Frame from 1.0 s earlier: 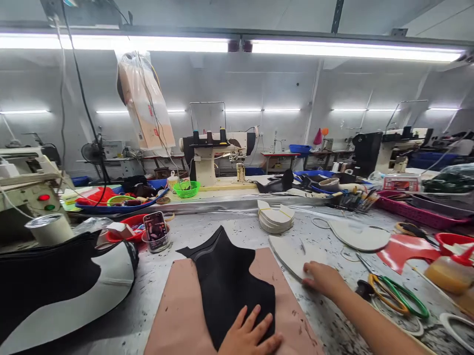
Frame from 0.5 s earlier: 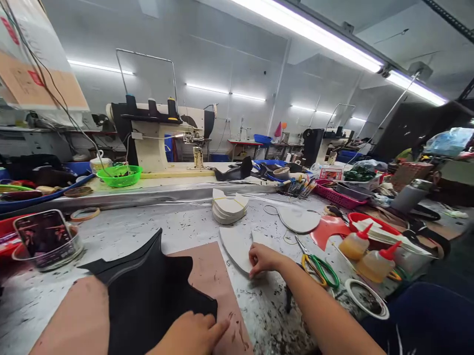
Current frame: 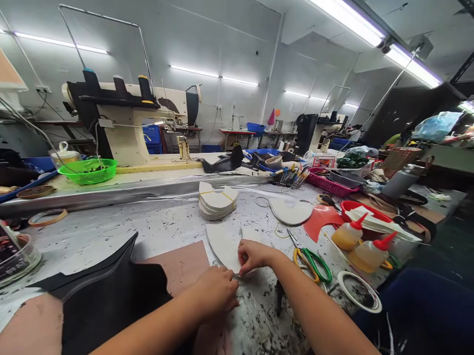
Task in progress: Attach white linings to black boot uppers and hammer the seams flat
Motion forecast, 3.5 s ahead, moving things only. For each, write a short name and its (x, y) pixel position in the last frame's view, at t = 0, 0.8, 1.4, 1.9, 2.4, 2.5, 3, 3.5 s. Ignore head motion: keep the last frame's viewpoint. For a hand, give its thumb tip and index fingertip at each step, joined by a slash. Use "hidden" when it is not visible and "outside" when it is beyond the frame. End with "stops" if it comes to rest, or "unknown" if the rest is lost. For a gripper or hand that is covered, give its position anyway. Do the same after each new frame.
white U-shaped lining piece: (228, 248) (228, 248) (228, 248) (228, 245) (228, 244) (230, 238) (192, 275) outside
left hand: (236, 306)/(233, 294) (229, 299)/(227, 288) (227, 297)/(227, 288) (227, 294)/(233, 277) (232, 297)/(238, 271) (234, 300)/(237, 273) (163, 272)/(175, 242) outside
right hand: (242, 278)/(243, 267) (242, 274)/(243, 267) (238, 275)/(242, 267) (241, 262)/(236, 263) (239, 246)/(238, 247) (240, 226)/(239, 227) outside outside

